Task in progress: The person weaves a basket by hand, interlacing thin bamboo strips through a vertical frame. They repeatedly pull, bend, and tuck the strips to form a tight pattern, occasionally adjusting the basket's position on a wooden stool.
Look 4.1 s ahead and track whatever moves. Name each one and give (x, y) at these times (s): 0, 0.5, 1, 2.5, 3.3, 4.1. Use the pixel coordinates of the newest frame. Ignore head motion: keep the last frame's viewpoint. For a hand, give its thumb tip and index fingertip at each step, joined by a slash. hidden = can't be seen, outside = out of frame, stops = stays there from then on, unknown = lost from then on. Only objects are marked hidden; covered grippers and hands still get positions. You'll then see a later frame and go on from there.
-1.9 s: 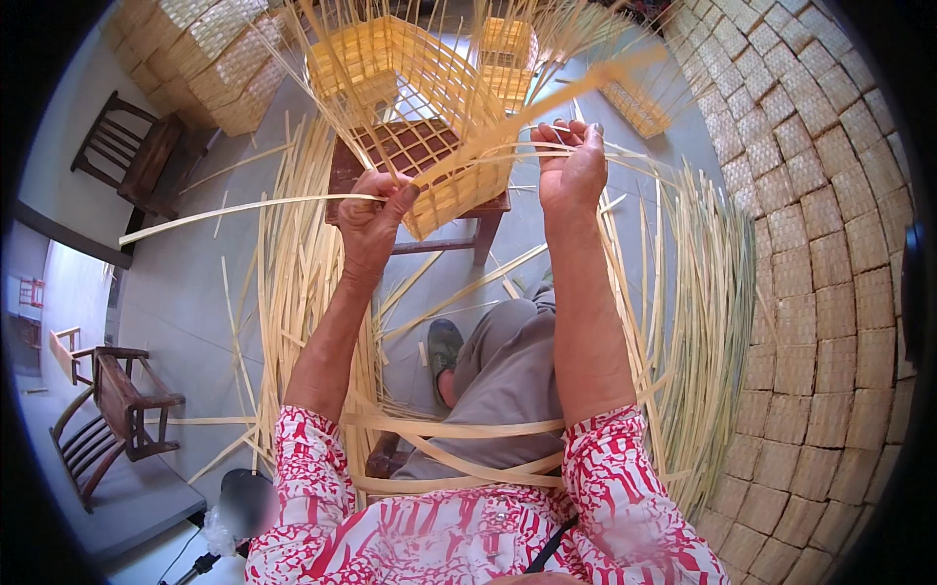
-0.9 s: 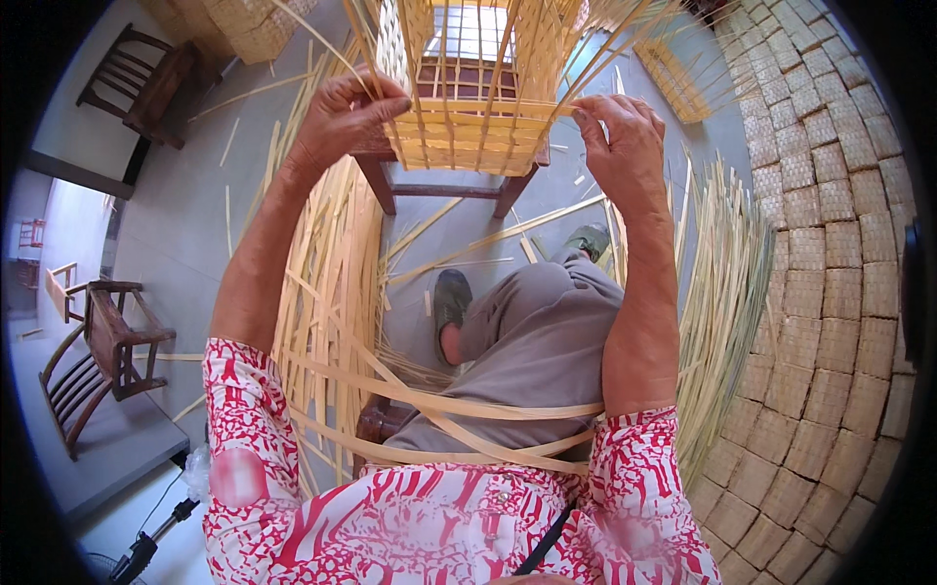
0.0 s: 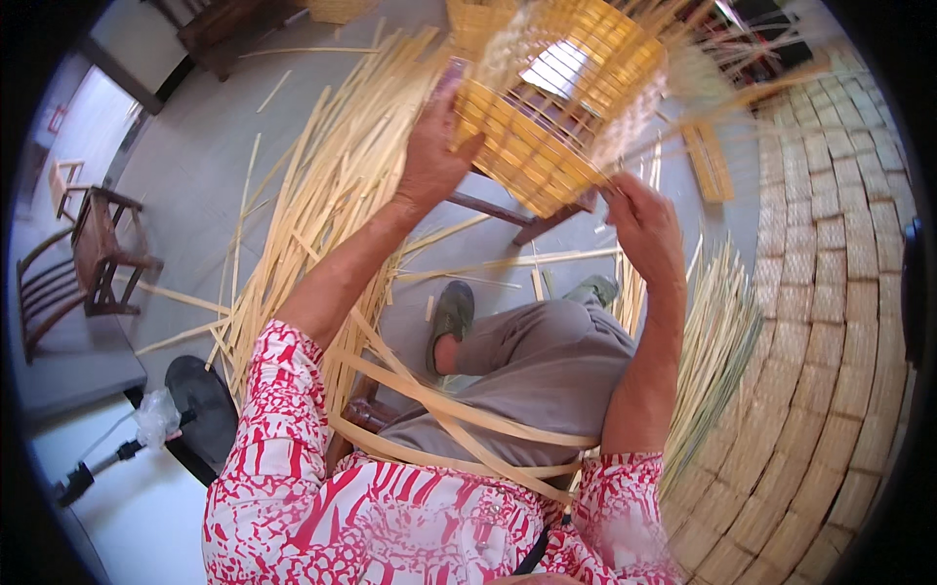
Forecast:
partly woven yellow bamboo basket: (553, 99) (561, 125) (548, 158) (595, 110) (596, 89) (589, 87)
thin bamboo weaving strip: (539, 135) (565, 176) (542, 191) (512, 142) (540, 145) (547, 112)
left hand: (477, 132)/(453, 85) (557, 176)/(568, 165) (529, 196)/(535, 186) (503, 129)/(498, 126) (516, 138)/(512, 132) (525, 116)/(537, 106)
right hand: (610, 193)/(601, 183) (576, 188)/(575, 181) (553, 193)/(565, 193) (524, 180)/(514, 179) (573, 130)/(565, 103) (584, 123)/(590, 119)

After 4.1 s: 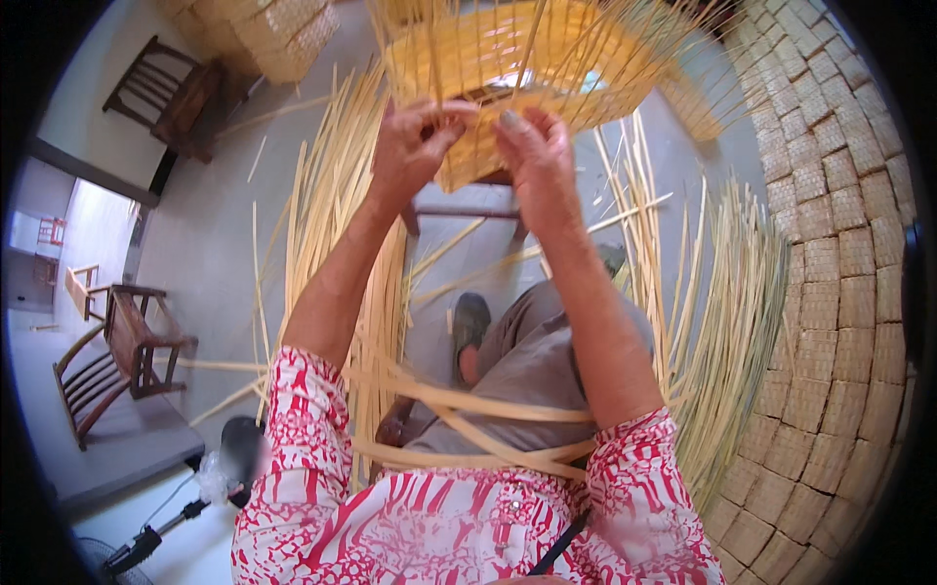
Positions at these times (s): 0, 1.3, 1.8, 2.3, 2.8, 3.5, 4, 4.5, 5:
partly woven yellow bamboo basket: (509, 76) (523, 119) (471, 117) (533, 158) (487, 143) stops
long flat bamboo strip: (476, 404) (476, 404) (476, 404) (476, 404) (426, 335) (523, 235) (492, 231) (580, 193) (568, 196)
left hand: (461, 125)/(469, 112) (457, 123)/(456, 88) (329, 147)/(310, 126) (400, 379)/(405, 335) (402, 340)/(397, 309) (292, 251)/(287, 253) (323, 245)/(308, 247) (428, 211)/(411, 205) (685, 282)/(676, 268)
right hand: (514, 114)/(527, 105) (554, 128)/(540, 92) (532, 163)/(522, 158) (488, 194)/(481, 195) (502, 340)/(507, 350) (726, 247)/(739, 249) (784, 285)/(787, 290) (783, 326)/(793, 326) (735, 330)/(729, 309)

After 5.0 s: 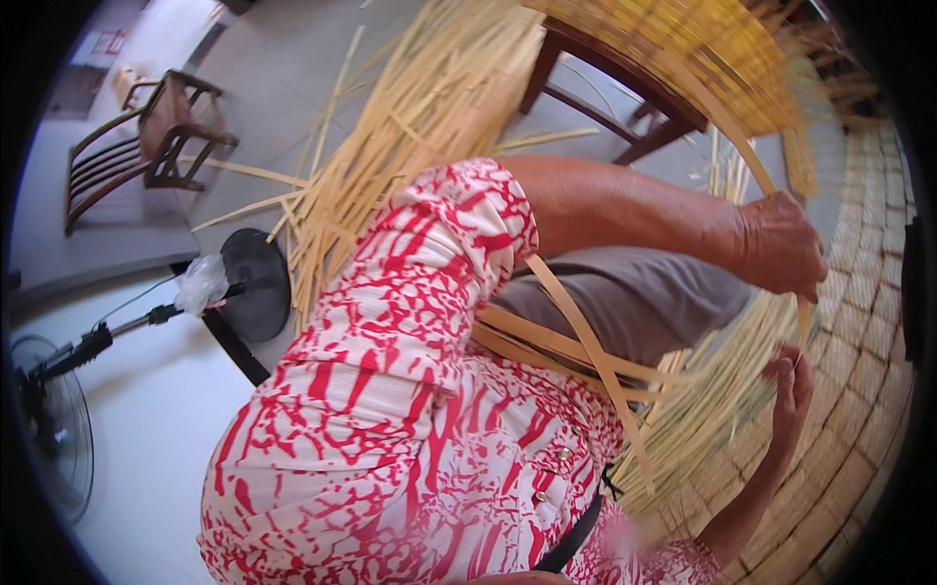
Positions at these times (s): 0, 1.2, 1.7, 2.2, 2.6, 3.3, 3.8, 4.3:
long flat bamboo strip: (549, 341) (544, 263) (440, 228) (646, 283) (702, 229) (695, 129) (665, 145) (687, 182)
long flat bamboo strip: (586, 336) (569, 228) (611, 236) (536, 292) stops
left hand: (798, 288)/(797, 270) (444, 223)/(448, 206) (513, 440)/(520, 432) (566, 229)/(585, 196) (491, 74)/(481, 65) (425, 46)/(409, 45) (436, 40)/(427, 40) (406, 45)/(405, 42)
right hand: (788, 366)/(788, 344) (649, 375)/(662, 349) (684, 382)/(688, 373) (736, 398)/(684, 394) (770, 359)/(781, 372) (808, 290)/(809, 278) (811, 357)/(813, 352) (794, 378)/(797, 368)

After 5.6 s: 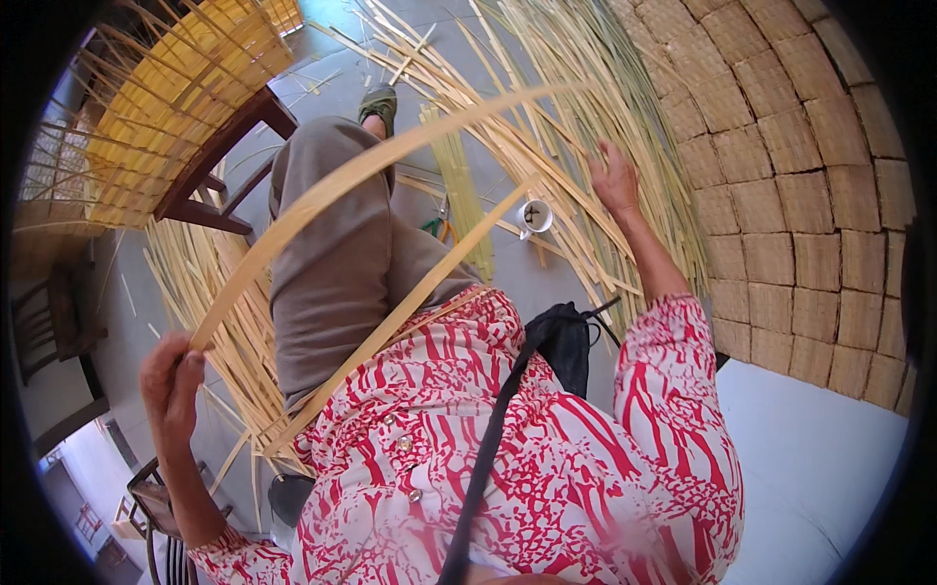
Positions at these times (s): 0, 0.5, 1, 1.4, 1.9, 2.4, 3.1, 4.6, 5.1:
partly woven yellow bamboo basket: (179, 110) (179, 110) (179, 110) (179, 110) (179, 110) (179, 110) (165, 90) (162, 101) (150, 117)
long flat bamboo strip: (344, 178) (366, 174) (281, 129) (281, 122) (313, 109) (373, 55) (392, 52) outside hidden
left hand: (199, 353)/(203, 350) (257, 227)/(246, 219) (146, 225)/(144, 234) (115, 261)/(115, 268) (155, 209)/(156, 210) (164, 122)/(153, 112) unknown
right hand: (586, 159)/(602, 142) (390, 144)/(423, 140) (496, 46)/(525, 54) (550, 49)/(575, 60) (496, 77)/(506, 75) (405, 49)/(416, 68) (428, 59)/(433, 78) outside unknown

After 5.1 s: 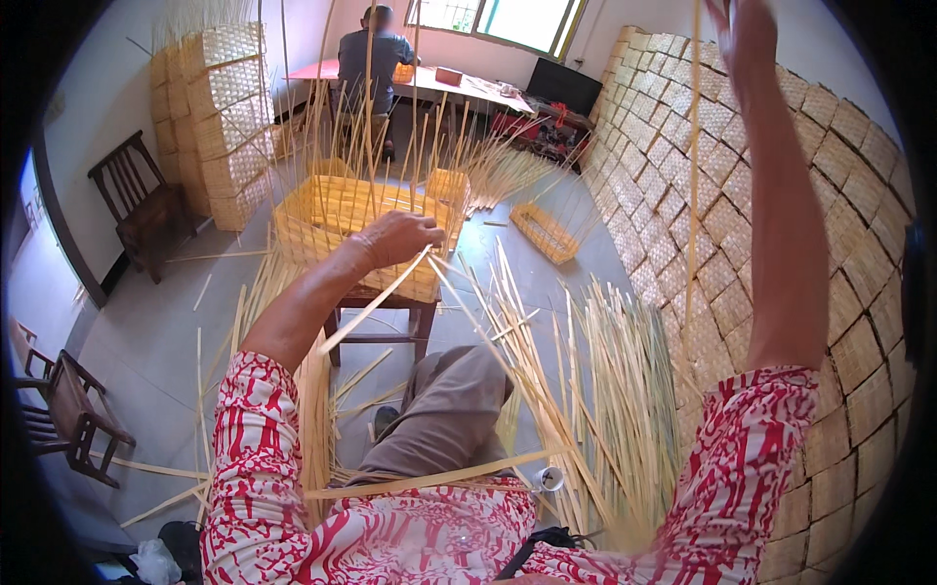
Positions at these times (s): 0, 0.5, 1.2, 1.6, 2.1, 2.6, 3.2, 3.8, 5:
partly woven yellow bamboo basket: (366, 231) (367, 223) (366, 226) (369, 229) (383, 224) (380, 224) (369, 221) (353, 223) (367, 231)
long flat bamboo strip: (694, 190) (661, 232) (593, 308) (536, 327) (510, 348) (470, 387) (516, 256) (686, 194) (522, 259)
left hand: (433, 244)/(437, 237) (437, 253)/(443, 246) (427, 228)/(441, 215) (444, 242)/(465, 214) (438, 253)/(445, 252) (424, 271)/(443, 263) (420, 262)/(439, 238) (419, 257)/(431, 246) (347, 175)/(346, 166)

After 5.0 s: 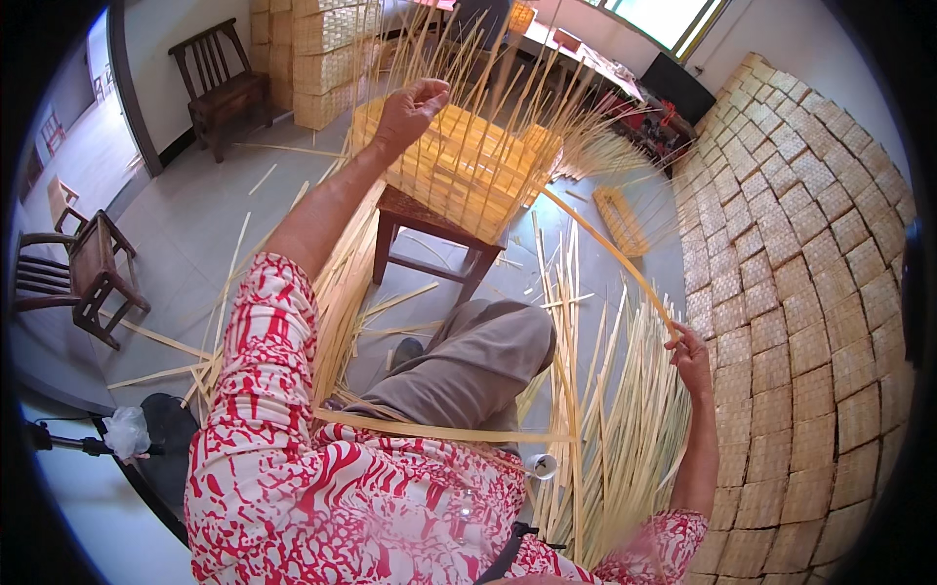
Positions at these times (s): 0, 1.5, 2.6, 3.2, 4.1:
partly woven yellow bamboo basket: (451, 164) (453, 164) (455, 176) stops
long flat bamboo strip: (600, 241) (494, 187) (491, 195) stops
left hand: (445, 101)/(445, 92) (429, 140)/(432, 141) (434, 156)/(436, 156) (448, 157)/(448, 153) (458, 183)/(464, 162)
right hand: (679, 345)/(670, 323) (541, 217)/(542, 210) (556, 236)/(546, 221) (544, 234)/(542, 235) (536, 228)/(531, 229)

